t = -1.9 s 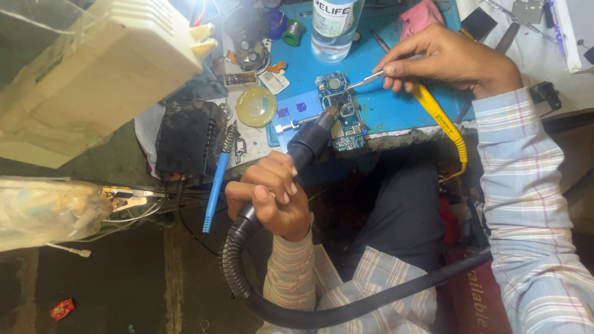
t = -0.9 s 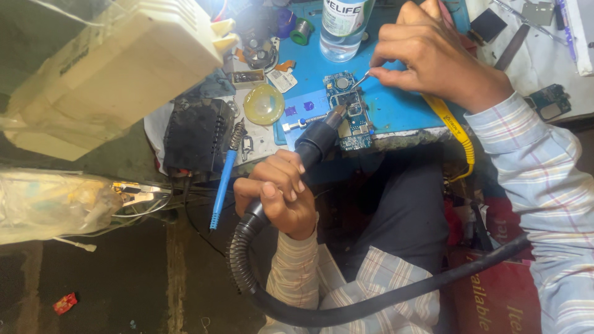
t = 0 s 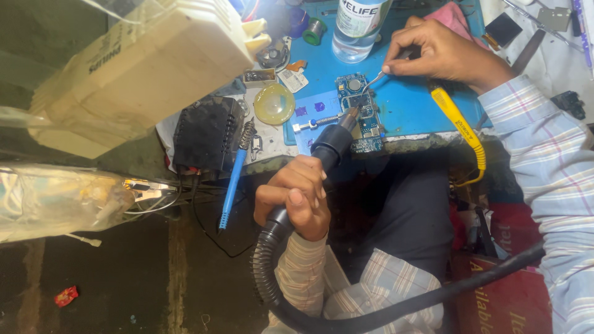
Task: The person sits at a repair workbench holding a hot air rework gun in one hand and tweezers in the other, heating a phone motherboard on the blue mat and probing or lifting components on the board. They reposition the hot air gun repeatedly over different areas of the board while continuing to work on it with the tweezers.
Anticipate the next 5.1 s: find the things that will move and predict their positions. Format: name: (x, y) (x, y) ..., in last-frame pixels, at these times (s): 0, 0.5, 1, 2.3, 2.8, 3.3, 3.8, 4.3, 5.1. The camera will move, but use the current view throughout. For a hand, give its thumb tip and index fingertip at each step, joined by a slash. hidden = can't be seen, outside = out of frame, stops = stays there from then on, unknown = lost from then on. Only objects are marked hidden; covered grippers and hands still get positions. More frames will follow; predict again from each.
black hot air rework gun with hose: (329, 149) (331, 151) (327, 146) (322, 134) (321, 126) (319, 125) (315, 122) (323, 104) (328, 94)
curved metal tweezers: (381, 74) (382, 74) (393, 62) (444, 131) (405, 115) (384, 103) (381, 106) (381, 110) (379, 114)
left hand: (299, 189)/(294, 194) (302, 192)/(300, 197) (318, 201)/(309, 199) (277, 155)/(276, 167) (275, 141)/(272, 154) (275, 140)/(271, 154) (266, 127)/(264, 142) (278, 88)/(274, 106) (294, 54)/(288, 75)
right hand: (388, 77)/(386, 74) (389, 75)/(387, 73) (401, 63)/(402, 54) (458, 134)/(454, 121) (413, 120)/(419, 111) (390, 109)/(398, 104) (389, 112)/(397, 111) (390, 116)/(390, 111) (386, 124)/(396, 127)

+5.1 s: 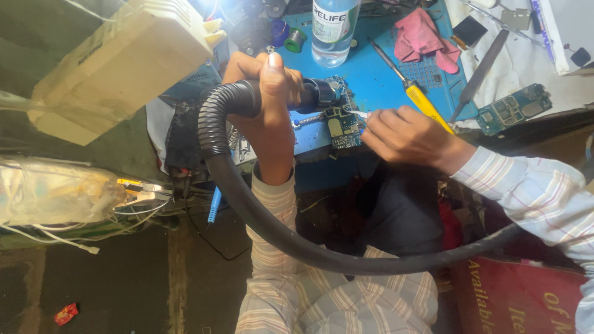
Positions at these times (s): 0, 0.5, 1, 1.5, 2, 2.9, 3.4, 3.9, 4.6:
black hot air rework gun with hose: (310, 96) (312, 97) (312, 102) (311, 103) (309, 101) (307, 108) (301, 127) (295, 132) (296, 130)
curved metal tweezers: (364, 115) (376, 105) (365, 114) (367, 111) (362, 116) (380, 97) (371, 104) (365, 108) (372, 105)
left hand: (276, 60)/(271, 80) (280, 64)/(275, 84) (279, 79)/(275, 99) (277, 80)/(274, 98) (278, 78)/(276, 96) (270, 95)/(269, 114) (258, 143)/(259, 155) (242, 150)/(247, 162) (241, 146)/(246, 159)
right hand: (371, 125)/(381, 127) (381, 115)/(394, 112) (370, 122)/(380, 119) (369, 119)/(380, 115) (372, 127)/(374, 129) (387, 104)/(390, 99) (378, 109)/(376, 101) (371, 115)/(370, 112) (385, 105)/(380, 109)

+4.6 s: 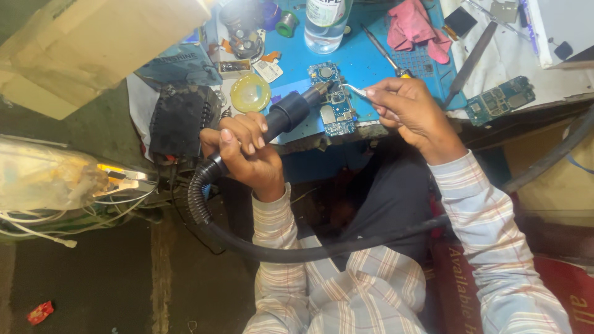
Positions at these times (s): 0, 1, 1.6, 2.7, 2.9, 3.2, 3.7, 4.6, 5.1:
black hot air rework gun with hose: (285, 115) (285, 117) (284, 117) (313, 87) (311, 85) (310, 81) (313, 83) (316, 82) (311, 80)
curved metal tweezers: (361, 93) (360, 98) (382, 85) (405, 107) (400, 108) (397, 110) (397, 110) (399, 115) (398, 117)
left hand: (227, 131)/(233, 145) (229, 133)/(233, 147) (227, 133)/(234, 146) (281, 58)/(276, 78) (280, 52)/(274, 72) (278, 42)/(275, 63) (291, 36)/(281, 64) (299, 29)/(288, 61) (290, 29)/(278, 61)
right hand: (374, 93)/(368, 97) (366, 101)/(366, 98) (392, 88)/(387, 94) (413, 114)/(411, 112) (407, 112)/(405, 110) (406, 115)/(403, 112) (407, 116)/(403, 111) (408, 120)/(403, 116) (406, 122)/(402, 118)

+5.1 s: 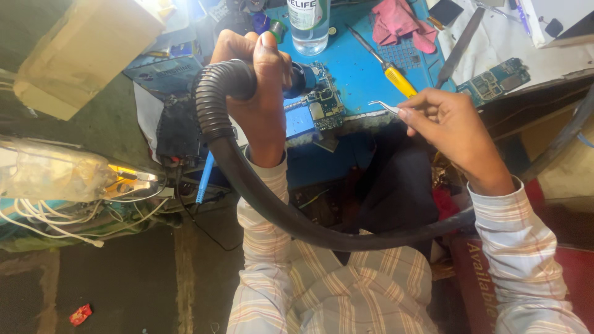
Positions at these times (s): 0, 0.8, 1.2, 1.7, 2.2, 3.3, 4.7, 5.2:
curved metal tweezers: (393, 109) (393, 110) (394, 111) (394, 112) (393, 113) (349, 88) (350, 85) (353, 84)
left hand: (269, 35)/(262, 65) (276, 35)/(268, 66) (282, 27)/(275, 58) (286, 28)/(280, 61) (276, 39)/(273, 75) (281, 38)/(276, 72) (253, 51)/(254, 72) (251, 53)/(251, 74)
right hand: (401, 114)/(397, 111) (404, 115)/(399, 112) (405, 116)/(400, 113) (404, 118)/(400, 114) (402, 118)/(397, 114) (351, 89)/(355, 87) (353, 84)/(352, 89) (357, 81)/(360, 89)

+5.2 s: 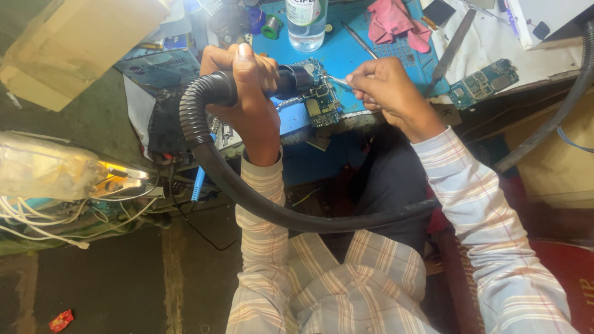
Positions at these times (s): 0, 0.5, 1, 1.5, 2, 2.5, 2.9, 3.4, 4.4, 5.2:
black hot air rework gun with hose: (286, 82) (278, 83) (278, 84) (286, 82) (276, 88) (275, 88) (277, 88) (271, 91) (279, 92) (278, 96)
left hand: (245, 47)/(245, 68) (235, 47)/(236, 72) (237, 52)/(239, 76) (248, 54)/(248, 73) (233, 68)/(232, 88) (230, 70)/(231, 88) (233, 69)/(234, 88) (223, 73)/(225, 92) (237, 78)/(237, 96) (238, 90)/(236, 108)
right hand: (349, 79)/(352, 87) (346, 81)/(347, 88) (345, 82)/(350, 88) (346, 84)/(348, 90) (354, 85)/(358, 93) (353, 82)/(359, 92) (352, 85)/(353, 93) (351, 86)/(351, 95) (350, 87)/(354, 93) (350, 96)/(353, 87)

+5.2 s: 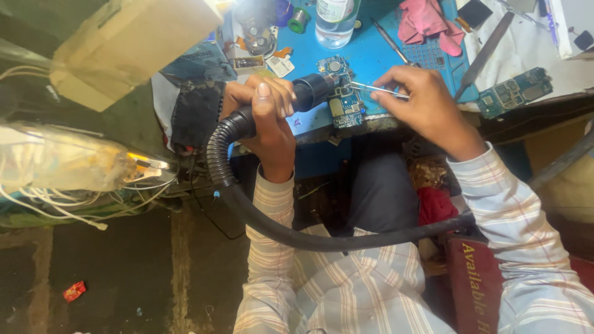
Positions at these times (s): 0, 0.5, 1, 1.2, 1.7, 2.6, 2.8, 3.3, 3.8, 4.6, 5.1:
black hot air rework gun with hose: (304, 94) (303, 92) (301, 94) (303, 95) (303, 101) (297, 108) stops
curved metal tweezers: (374, 89) (362, 93) (359, 98) (356, 102) (356, 100) (366, 95) (366, 92) (358, 99) (407, 63) (363, 95) (362, 96)
left hand: (265, 86)/(262, 103) (267, 85)/(265, 103) (264, 88)/(262, 106) (265, 89)/(264, 108) (263, 101)/(263, 118) (250, 111)/(253, 130) (252, 112)/(253, 130) (252, 113)/(253, 130) (251, 111)/(254, 128) (256, 112)/(257, 130) (256, 114)/(257, 130)
right hand: (374, 95)/(377, 85) (369, 101)/(372, 94) (368, 111)/(367, 104) (366, 116)/(362, 104) (368, 114)/(364, 105) (369, 102)/(370, 98) (370, 100)/(372, 96) (364, 111)/(362, 102) (410, 72)/(412, 72) (372, 102)/(374, 99) (371, 103)/(370, 98)

